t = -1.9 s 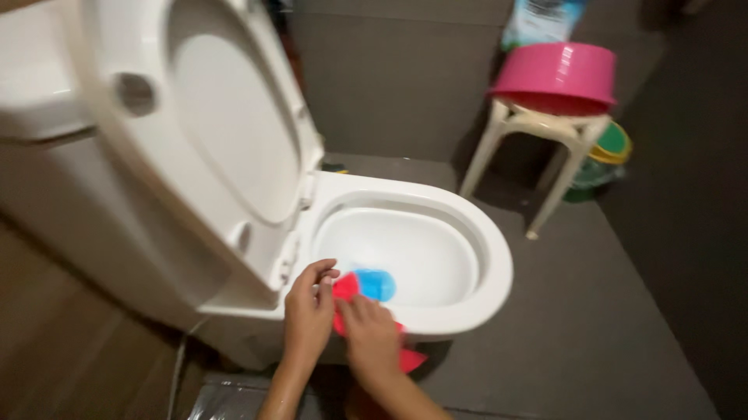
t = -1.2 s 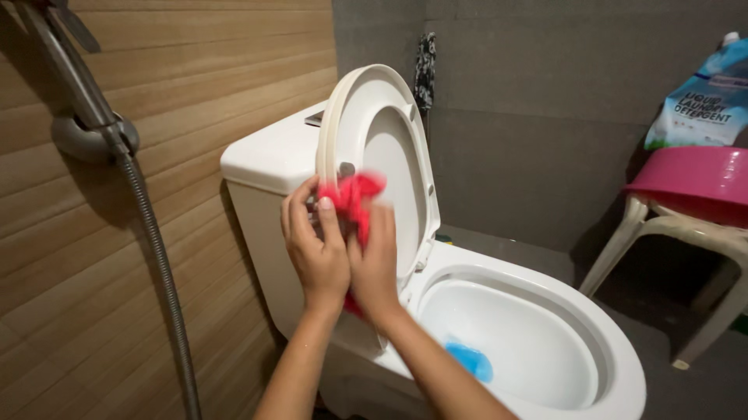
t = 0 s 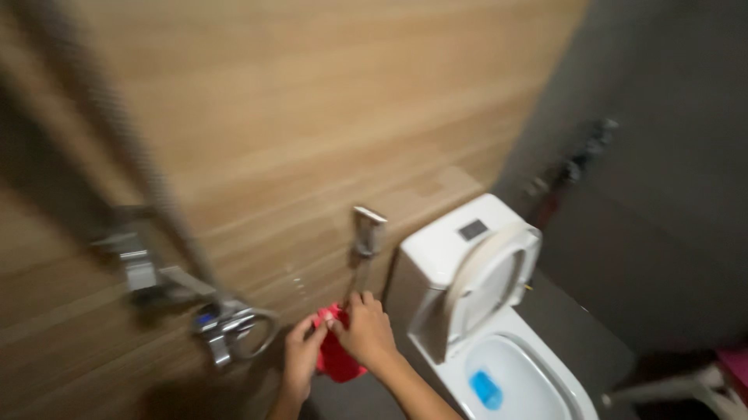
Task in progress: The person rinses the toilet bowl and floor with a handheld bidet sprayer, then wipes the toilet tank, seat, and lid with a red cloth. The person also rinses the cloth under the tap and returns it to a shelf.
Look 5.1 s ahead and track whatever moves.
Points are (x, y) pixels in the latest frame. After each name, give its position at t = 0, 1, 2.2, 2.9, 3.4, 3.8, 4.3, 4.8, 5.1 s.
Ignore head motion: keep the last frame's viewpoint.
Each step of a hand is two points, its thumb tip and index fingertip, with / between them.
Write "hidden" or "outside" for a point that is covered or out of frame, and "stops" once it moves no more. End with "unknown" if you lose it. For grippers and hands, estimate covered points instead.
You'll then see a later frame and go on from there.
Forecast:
red cloth: (335, 348) (289, 406) (278, 371) (244, 387) (251, 399) (284, 371) (293, 384) (295, 345) (308, 313)
chrome tap handle with blue cap: (208, 321) (196, 326) (228, 318) (228, 318) (197, 319) (191, 320) (167, 326) stops
left hand: (323, 324)/(328, 320) (272, 352)/(268, 360) (265, 379)/(270, 372) (248, 360)/(272, 360) (249, 340)/(265, 344) (253, 344)/(259, 338) (304, 332)/(306, 348) (328, 291)/(342, 273) (330, 263)/(338, 260)
right hand: (331, 319)/(341, 298) (214, 347)/(196, 313) (310, 349)/(317, 353) (256, 361)/(267, 337) (182, 341)/(203, 311) (203, 336)/(213, 320) (315, 352)/(283, 367) (269, 344)/(281, 331) (275, 326)/(296, 322)

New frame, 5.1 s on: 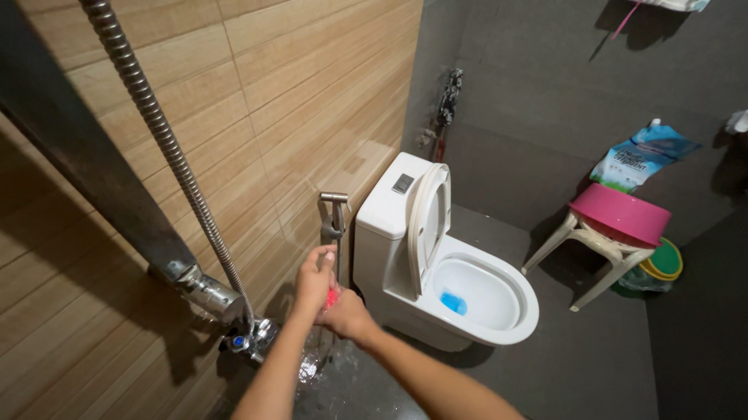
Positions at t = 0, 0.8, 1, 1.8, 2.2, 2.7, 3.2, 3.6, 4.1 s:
red cloth: (331, 299) (339, 314) (335, 313) (336, 334) (384, 342) (537, 332) (732, 312) outside outside
left hand: (333, 253)/(336, 249) (351, 237)/(365, 250) (347, 242)/(359, 249) (309, 294)/(321, 295) (359, 308)/(367, 308) (493, 313)/(498, 325) (647, 284)/(644, 285) (738, 292)/(724, 263) (735, 195)/(730, 201)
right hand: (311, 319)/(323, 311) (324, 310)/(312, 308) (317, 315)/(326, 310) (322, 344)/(341, 318) (362, 356)/(384, 336) (536, 336)/(532, 319) outside/(739, 320) outside outside

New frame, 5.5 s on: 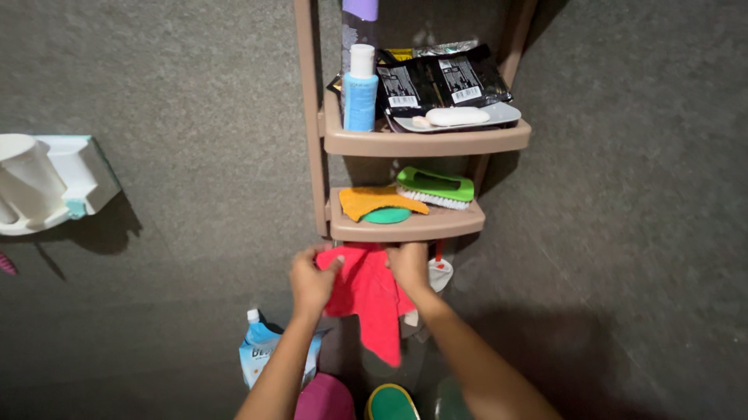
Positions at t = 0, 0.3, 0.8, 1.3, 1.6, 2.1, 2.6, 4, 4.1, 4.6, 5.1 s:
red cloth: (366, 292) (362, 279) (365, 288) (371, 295) (376, 279) (381, 295) stops
left hand: (338, 256)/(325, 249) (333, 233)/(323, 231) (342, 244)/(332, 237) (346, 280)/(339, 265) (315, 305)/(303, 286) outside outside unknown
right hand: (387, 244)/(388, 237) (381, 231)/(383, 225) (361, 235)/(365, 232) (362, 248)/(367, 239) (350, 293)/(362, 241) outside outside unknown

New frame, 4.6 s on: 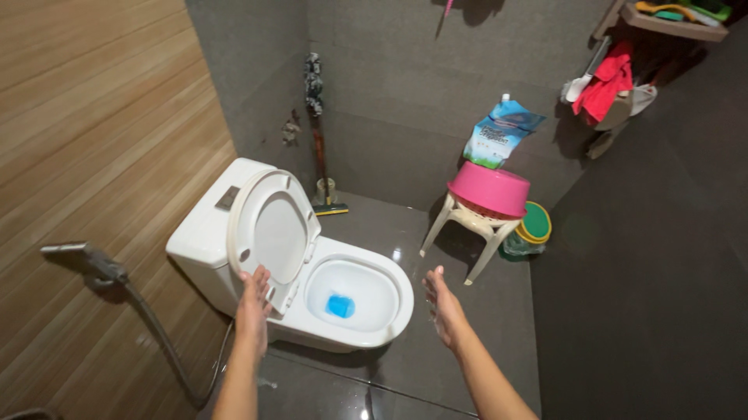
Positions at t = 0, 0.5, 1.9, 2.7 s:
left hand: (241, 274)/(260, 268) (248, 264)/(270, 262) (273, 248)/(270, 242) (255, 202)/(246, 184)
right hand: (441, 271)/(429, 276) (451, 265)/(431, 269) (418, 249)/(414, 246) (482, 200)/(461, 190)

